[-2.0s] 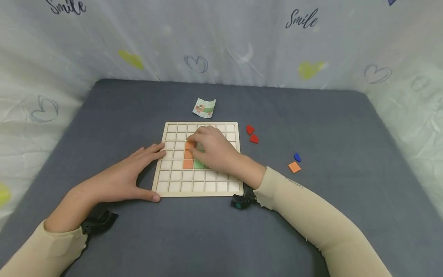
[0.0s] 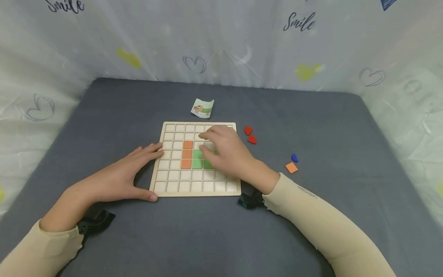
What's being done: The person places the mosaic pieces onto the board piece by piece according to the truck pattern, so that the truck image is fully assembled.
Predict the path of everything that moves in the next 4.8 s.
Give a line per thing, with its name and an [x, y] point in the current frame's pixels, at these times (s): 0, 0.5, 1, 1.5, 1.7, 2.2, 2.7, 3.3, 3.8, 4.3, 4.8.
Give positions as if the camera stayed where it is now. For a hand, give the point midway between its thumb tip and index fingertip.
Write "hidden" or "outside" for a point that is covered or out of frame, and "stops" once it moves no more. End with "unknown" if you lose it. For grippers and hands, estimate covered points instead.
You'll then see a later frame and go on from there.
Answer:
red quarter-circle tile: [252, 140] [252, 140] [252, 140] [253, 139] [252, 139] [249, 140] [244, 140] [224, 145] [207, 149] [189, 151] [177, 146]
right hand: [200, 142] [232, 135] [248, 137] [247, 140] [247, 140] [248, 141] [242, 141] [223, 147] [205, 151] [186, 153] [175, 148]

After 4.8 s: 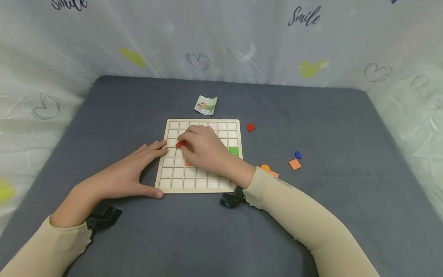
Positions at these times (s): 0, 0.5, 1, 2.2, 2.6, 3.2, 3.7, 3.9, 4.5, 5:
right hand: [179, 145] [179, 142] [180, 142] [209, 138] [223, 134] [243, 130] [247, 128] [246, 129] [250, 131] [249, 131]

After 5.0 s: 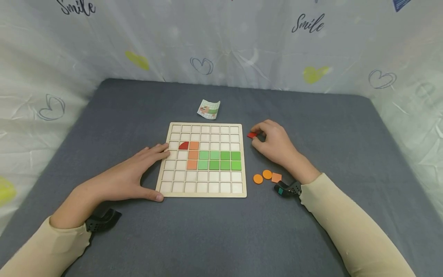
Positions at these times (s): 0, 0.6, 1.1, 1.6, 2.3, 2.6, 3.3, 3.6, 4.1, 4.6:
red quarter-circle tile: [252, 135] [246, 135] [224, 142] [197, 155] [174, 156] stops
right hand: [251, 135] [244, 137] [223, 145] [196, 157] [174, 157] [169, 155] [169, 155] [169, 154] [169, 155] [173, 156]

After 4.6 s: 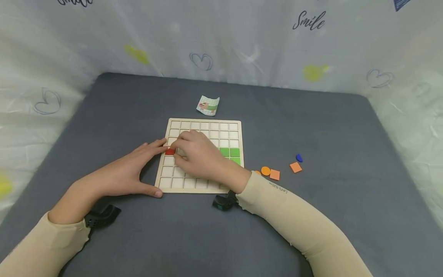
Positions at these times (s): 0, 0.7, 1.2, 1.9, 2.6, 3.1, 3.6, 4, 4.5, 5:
blue semicircle tile: [299, 158] [299, 158] [299, 158] [299, 158] [299, 158] [299, 158] [296, 158] [295, 156] [293, 155] [279, 153]
right hand: [172, 153] [196, 156] [218, 155] [246, 152] [292, 151] [298, 158] [295, 159] [295, 157] [293, 156] [279, 156]

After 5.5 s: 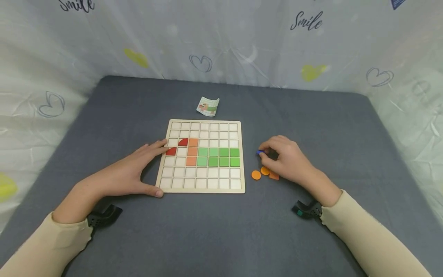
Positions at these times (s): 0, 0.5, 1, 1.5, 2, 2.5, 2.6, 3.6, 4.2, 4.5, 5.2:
blue semicircle tile: [260, 152] [241, 152] [219, 153] [196, 156] [182, 157] [178, 152] stops
right hand: [260, 154] [241, 154] [219, 155] [196, 157] [182, 157] [178, 153] [177, 152] [177, 155] [180, 160] [183, 164] [224, 162]

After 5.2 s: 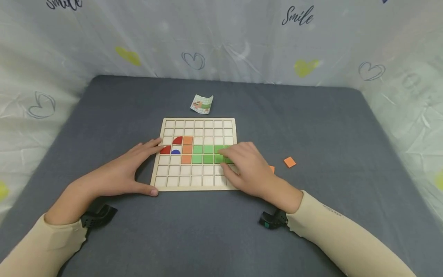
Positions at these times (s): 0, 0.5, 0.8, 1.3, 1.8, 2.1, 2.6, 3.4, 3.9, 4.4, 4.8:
orange square tile: [272, 169] [272, 169] [272, 169] [272, 169] [269, 169] [268, 169] [265, 168] [241, 172] [216, 171] [189, 168] [179, 162]
right hand: [219, 160] [241, 162] [252, 162] [262, 168] [267, 170] [265, 170] [263, 170] [239, 173] [213, 173] [186, 169] [174, 164]

